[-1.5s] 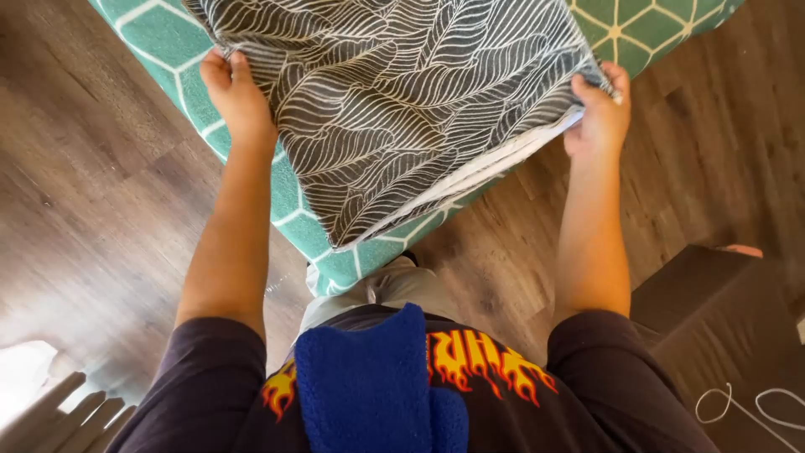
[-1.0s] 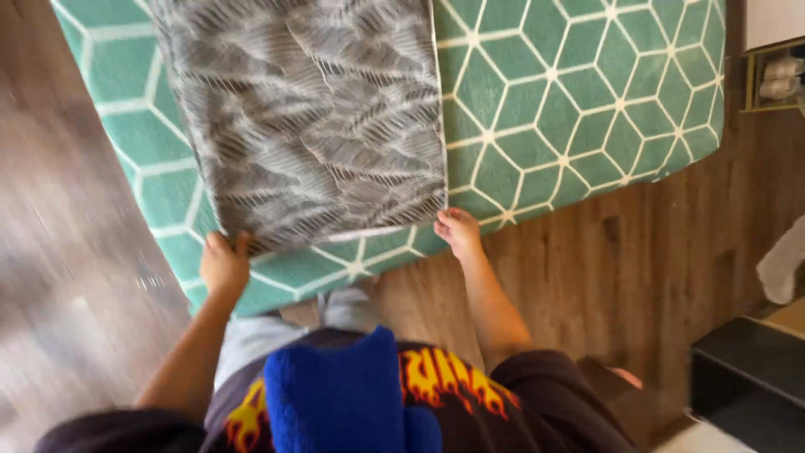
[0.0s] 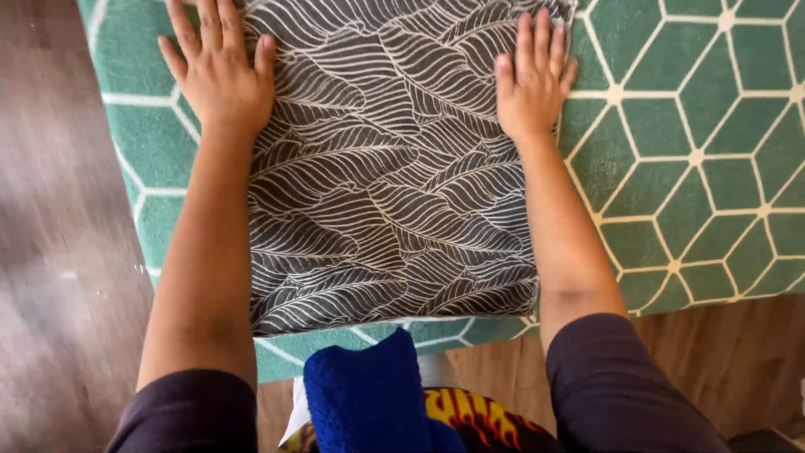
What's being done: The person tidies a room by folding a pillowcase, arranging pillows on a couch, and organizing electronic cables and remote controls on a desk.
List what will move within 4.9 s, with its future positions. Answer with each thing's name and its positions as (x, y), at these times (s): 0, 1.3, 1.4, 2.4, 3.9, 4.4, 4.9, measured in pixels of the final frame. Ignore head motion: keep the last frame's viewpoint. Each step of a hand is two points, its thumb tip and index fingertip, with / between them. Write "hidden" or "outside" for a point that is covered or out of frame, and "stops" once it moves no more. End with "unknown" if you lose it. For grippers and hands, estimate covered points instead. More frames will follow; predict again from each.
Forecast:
gray leaf-patterned pillowcase: (390, 113) (398, 178) stops
left hand: (271, 33)/outside (364, 256)/(331, 212) (348, 258)/(306, 214) (386, 325)/(398, 279) outside outside outside
right hand: (504, 53)/(526, 12) (417, 251)/(437, 211) (442, 247)/(468, 212) outside outside outside outside

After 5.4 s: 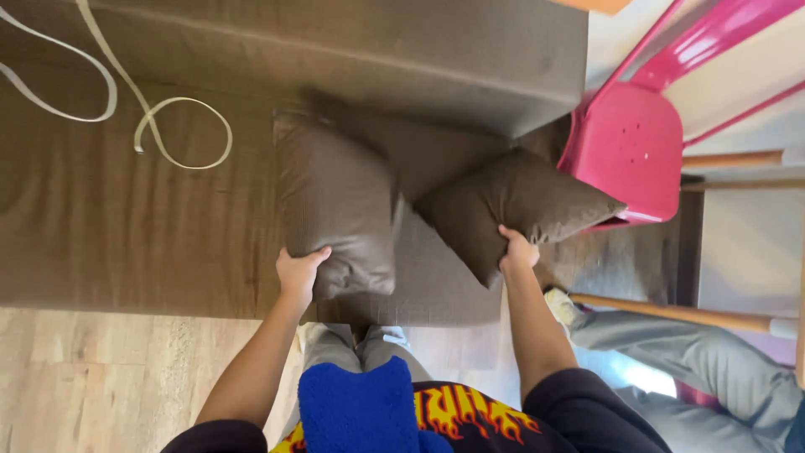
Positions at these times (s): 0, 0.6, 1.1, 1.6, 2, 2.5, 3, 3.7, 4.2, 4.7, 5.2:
brown pillow with light piping: (337, 201) outside outside outside outside outside outside outside outside outside outside
plain brown pillow: (516, 208) (767, 383) outside (448, 396) outside outside outside outside outside outside outside
left hand: (334, 247)/(304, 244) outside outside outside outside outside outside outside outside outside outside
right hand: (501, 225)/(522, 236) (721, 448)/outside outside outside outside outside outside outside outside outside outside

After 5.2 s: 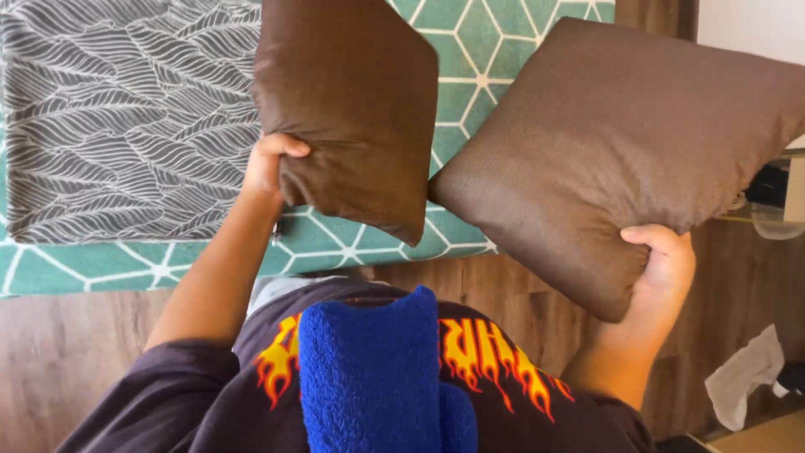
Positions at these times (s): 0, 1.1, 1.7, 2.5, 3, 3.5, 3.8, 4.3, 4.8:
brown pillow with light piping: (350, 113) (325, 99) (347, 85) (347, 85) hidden hidden hidden hidden hidden
plain brown pillow: (623, 157) (486, 124) (485, 121) (485, 121) hidden hidden hidden hidden hidden
left hand: (301, 148)/(312, 109) (310, 143)/(268, 132) (292, 224)/(303, 179) (368, 335)/(372, 312) outside (476, 436)/(483, 417) outside outside outside
right hand: (626, 231)/(652, 203) (526, 143)/(549, 133) (386, 336)/(391, 331) outside outside outside outside outside outside

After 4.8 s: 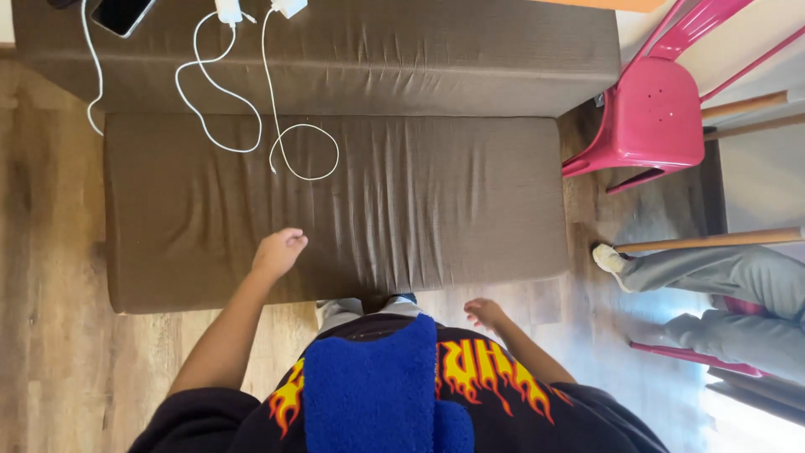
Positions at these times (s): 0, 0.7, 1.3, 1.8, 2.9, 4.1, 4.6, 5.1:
white charger with thin cable: (289, 6) (289, 6) (289, 6) (305, 38) (500, 64) (510, 114) (519, 129) (488, 217)
left hand: (306, 238)/(302, 233) (298, 33)/(269, 15) (291, 44)/(256, 41) (302, 27)/(302, 30) (452, 159)/(462, 159) (472, 194)/(476, 191) (474, 186)/(477, 189) (500, 148)/(500, 146)
right hand: (466, 307)/(466, 305) (478, 291)/(475, 294) (473, 281)/(470, 284) (471, 268)/(469, 268) (519, 76)/(541, 38) (516, 104)/(525, 90) (593, 111)/(561, 112) (532, 173)/(513, 193)

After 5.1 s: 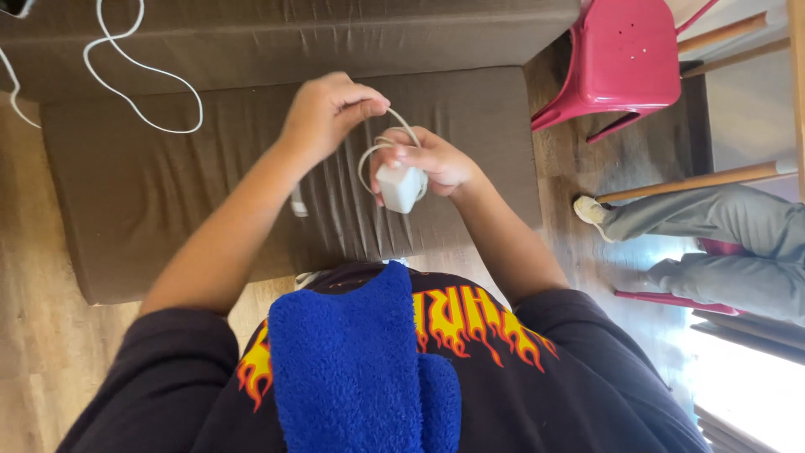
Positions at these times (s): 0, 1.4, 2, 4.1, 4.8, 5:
white charger with thin cable: (400, 186) (297, 182) (290, 157) hidden hidden outside
left hand: (384, 112)/(387, 110) (278, 148)/(285, 165) (252, 128)/(263, 139) outside outside outside
right hand: (401, 138)/(394, 161) (270, 158)/(285, 176) (260, 151)/(258, 135) unknown

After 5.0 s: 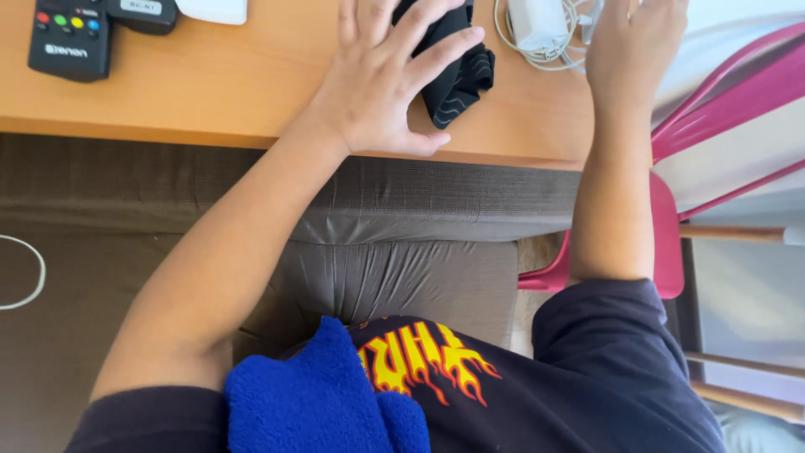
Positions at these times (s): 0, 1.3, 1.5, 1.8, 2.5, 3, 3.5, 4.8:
white charger with thick cable: (23, 272) (23, 272) outside outside (128, 332) (399, 197) (436, 337) (361, 373)
black strap bundle: (450, 60) (425, 50) stops
left hand: (440, 133)/(474, 35) outside outside outside (157, 337)/(162, 299) (234, 288)/(253, 273) (201, 250)/(217, 243) (321, 269)/(221, 151)

